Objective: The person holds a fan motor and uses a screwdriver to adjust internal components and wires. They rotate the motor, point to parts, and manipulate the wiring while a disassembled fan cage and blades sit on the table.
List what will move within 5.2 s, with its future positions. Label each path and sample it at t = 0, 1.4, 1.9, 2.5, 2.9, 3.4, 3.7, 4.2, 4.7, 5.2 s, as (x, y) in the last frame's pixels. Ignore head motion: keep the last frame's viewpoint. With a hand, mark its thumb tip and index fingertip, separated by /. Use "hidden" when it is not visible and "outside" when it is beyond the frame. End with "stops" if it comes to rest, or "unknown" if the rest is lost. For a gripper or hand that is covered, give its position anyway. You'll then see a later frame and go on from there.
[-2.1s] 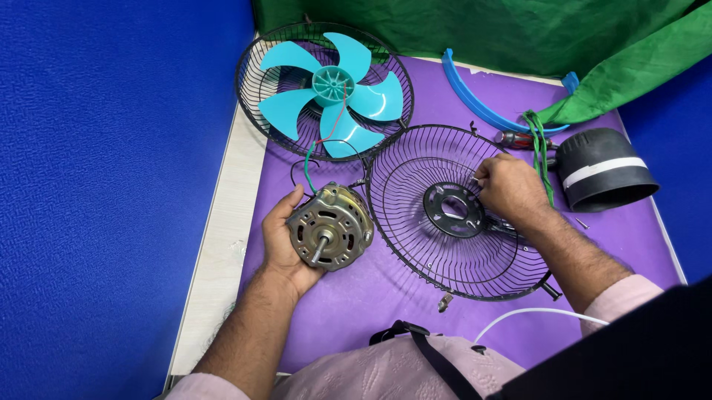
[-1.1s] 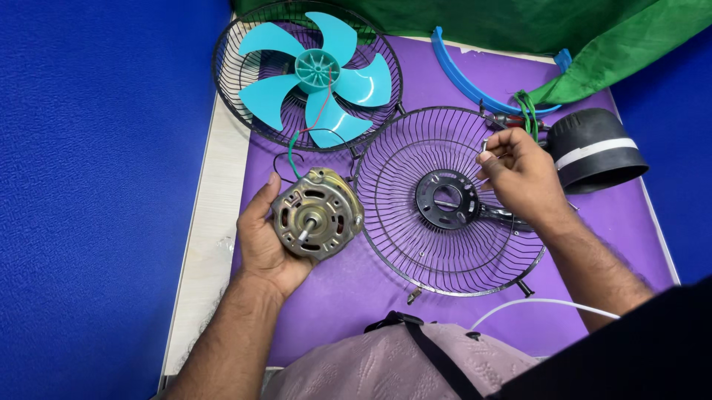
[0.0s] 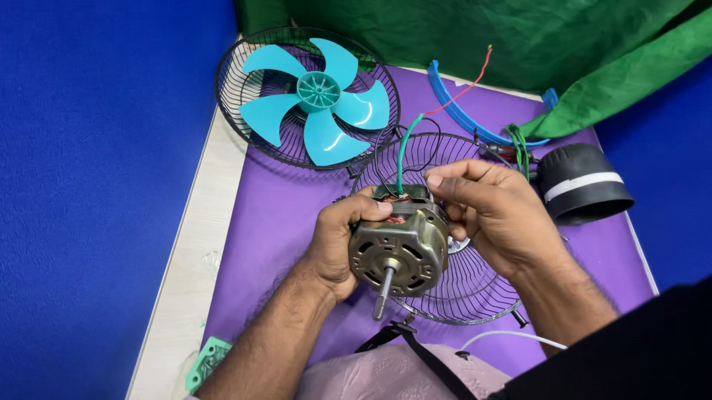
metal fan motor with wires: (399, 241) (420, 229) (410, 225) (426, 216) (425, 201) (427, 200) (416, 198) (420, 208) (428, 180) (449, 184)
left hand: (382, 200)/(410, 201) (398, 158)/(434, 189) (384, 159)/(423, 184) (413, 178)/(415, 175) (411, 165)/(398, 164) (420, 170)/(412, 143) (409, 175)/(401, 146) (411, 182)/(403, 160) (435, 165)/(414, 133) (483, 246)/(420, 151)
right hand: (443, 175)/(434, 174) (470, 185)/(457, 183) (471, 179)/(436, 180) (482, 194)/(456, 173) (589, 221)/(589, 215) (509, 243)/(522, 240) (578, 239)/(580, 237) (487, 193)/(487, 170) (491, 179)/(477, 167) (507, 186)/(499, 170)

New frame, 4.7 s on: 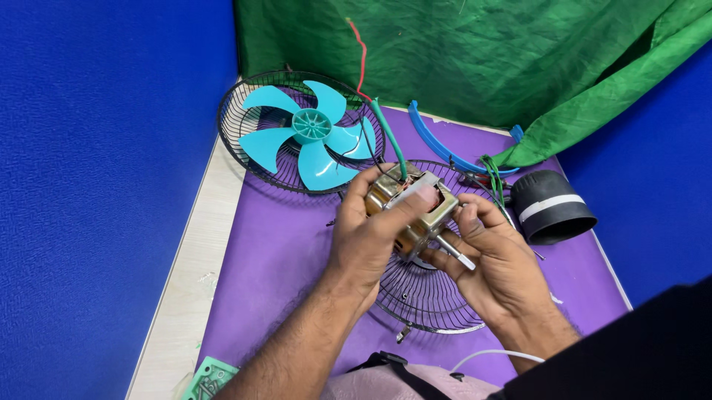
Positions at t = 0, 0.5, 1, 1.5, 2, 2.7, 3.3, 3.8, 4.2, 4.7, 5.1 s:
metal fan motor with wires: (414, 209) (433, 212) (427, 227) (416, 231) (425, 227) (416, 229) (412, 225) (399, 245) (401, 221) (401, 231) (406, 244)
small metal nut: (462, 206) (480, 208) (458, 217) (447, 223) (453, 227) (462, 233) (454, 234) hidden hidden hidden hidden
left hand: (421, 194)/(399, 168) (467, 266)/(405, 184) (447, 265)/(418, 196) (441, 264)/(407, 204) (444, 259)/(413, 191) (448, 258)/(380, 187) (440, 252)/(389, 196) (416, 258)/(375, 214) (421, 247)/(380, 192) (428, 252)/(386, 201) (426, 270)/(393, 211)
right hand: (469, 207)/(456, 197) (484, 213)/(475, 199) (463, 227)/(460, 212) (448, 234)/(445, 218) (464, 233)/(464, 215) (462, 242)/(464, 227) (453, 244)/(455, 230) (440, 242)/(442, 226) (445, 234)/(440, 213) (440, 225)/(433, 214) (443, 235)/(433, 229)

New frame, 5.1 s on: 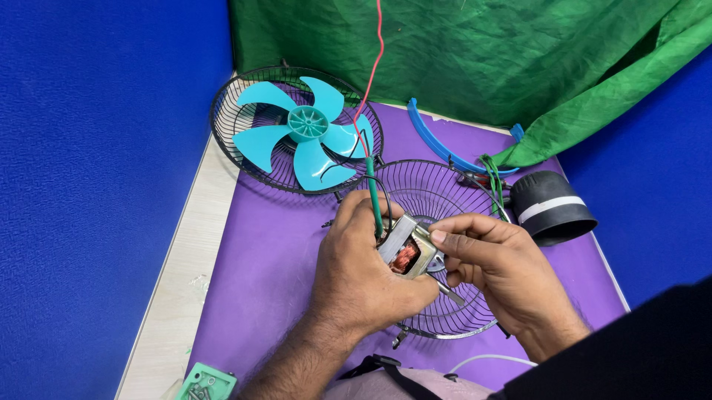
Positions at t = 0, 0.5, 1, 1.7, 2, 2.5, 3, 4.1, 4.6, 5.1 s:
metal fan motor with wires: (406, 249) (407, 255) (416, 270) (425, 281) (426, 283) (423, 281) (421, 279) (415, 271) stops
left hand: (426, 276)/(393, 215) (423, 283)/(397, 225) (429, 303)/(410, 241) (438, 318)/(417, 251) (437, 320)/(418, 252) (435, 318)/(416, 253) (436, 314)/(414, 252) (427, 303)/(403, 242) (433, 307)/(405, 246) (430, 309)/(405, 249)
right hand: (444, 239)/(433, 233) (446, 249)/(437, 245) (450, 268)/(445, 262) (458, 284)/(451, 281) (456, 288)/(449, 276) (451, 288)/(443, 274) (451, 281)/(446, 269) (452, 259)/(437, 261) (453, 261)/(440, 263) (446, 261)/(435, 264)

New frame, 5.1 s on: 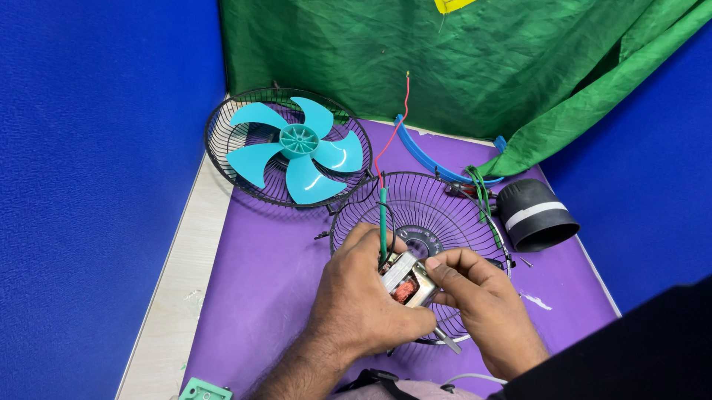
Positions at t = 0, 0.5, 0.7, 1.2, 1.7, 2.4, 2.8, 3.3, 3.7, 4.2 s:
left hand: (422, 312)/(396, 255) (423, 312)/(398, 258) (422, 314)/(399, 259) (421, 318)/(398, 261) (422, 317)/(399, 261) (423, 323)/(399, 265) (421, 324)/(398, 263) (422, 326)/(400, 263) (421, 328)/(400, 264) (422, 314)/(396, 260)
right hand: (436, 266)/(426, 269) (432, 271)/(425, 276) (433, 272)/(425, 276) (440, 283)/(429, 278) (437, 286)/(432, 286) (437, 292)/(433, 292) (436, 287)/(432, 296) (436, 287)/(429, 295) (437, 286)/(428, 293) (439, 280)/(429, 278)

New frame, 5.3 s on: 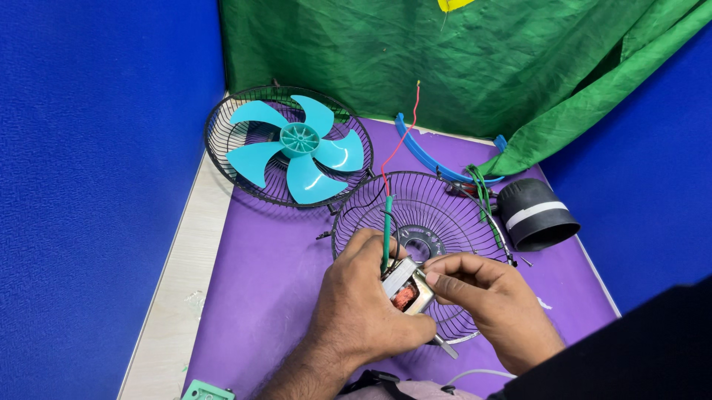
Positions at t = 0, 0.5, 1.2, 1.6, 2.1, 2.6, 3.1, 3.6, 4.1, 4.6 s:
metal fan motor with wires: (405, 288) (406, 289) (409, 291) (407, 292) (405, 290) (406, 290) (407, 292) (415, 300) (420, 294) (425, 292)
left hand: (421, 313)/(397, 258) (422, 315)/(400, 260) (418, 324)/(400, 262) (416, 323)/(398, 257) (415, 321)/(396, 261) (413, 318)/(395, 259) (414, 320)/(398, 259) (418, 333)/(405, 261) (424, 327)/(407, 255) (436, 318)/(413, 251)
right hand: (436, 282)/(426, 275) (436, 284)/(427, 280) (443, 290)/(432, 284) (440, 288)/(428, 283) (434, 283)/(422, 282) (432, 280)/(421, 279) (430, 285)/(423, 282) (433, 293)/(431, 299) (443, 283)/(435, 288) (449, 275)/(432, 279)

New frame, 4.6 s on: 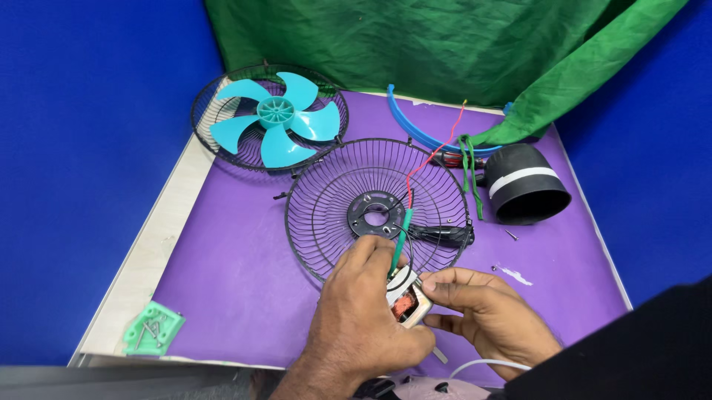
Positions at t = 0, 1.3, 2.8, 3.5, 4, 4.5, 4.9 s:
metal fan motor with wires: (405, 298) (418, 293) (424, 286) stops
left hand: (415, 324)/(395, 258) (423, 321)/(405, 259) (427, 314)/(415, 249) (423, 312)/(412, 246) (424, 312)/(411, 245) (421, 313)/(410, 249) (430, 316)/(412, 249)
right hand: (435, 283)/(420, 288) (446, 272)/(416, 265) (459, 265)/(425, 259) (452, 263)/(424, 256) (455, 260)/(424, 257) (445, 270)/(422, 256) (447, 269)/(425, 257)

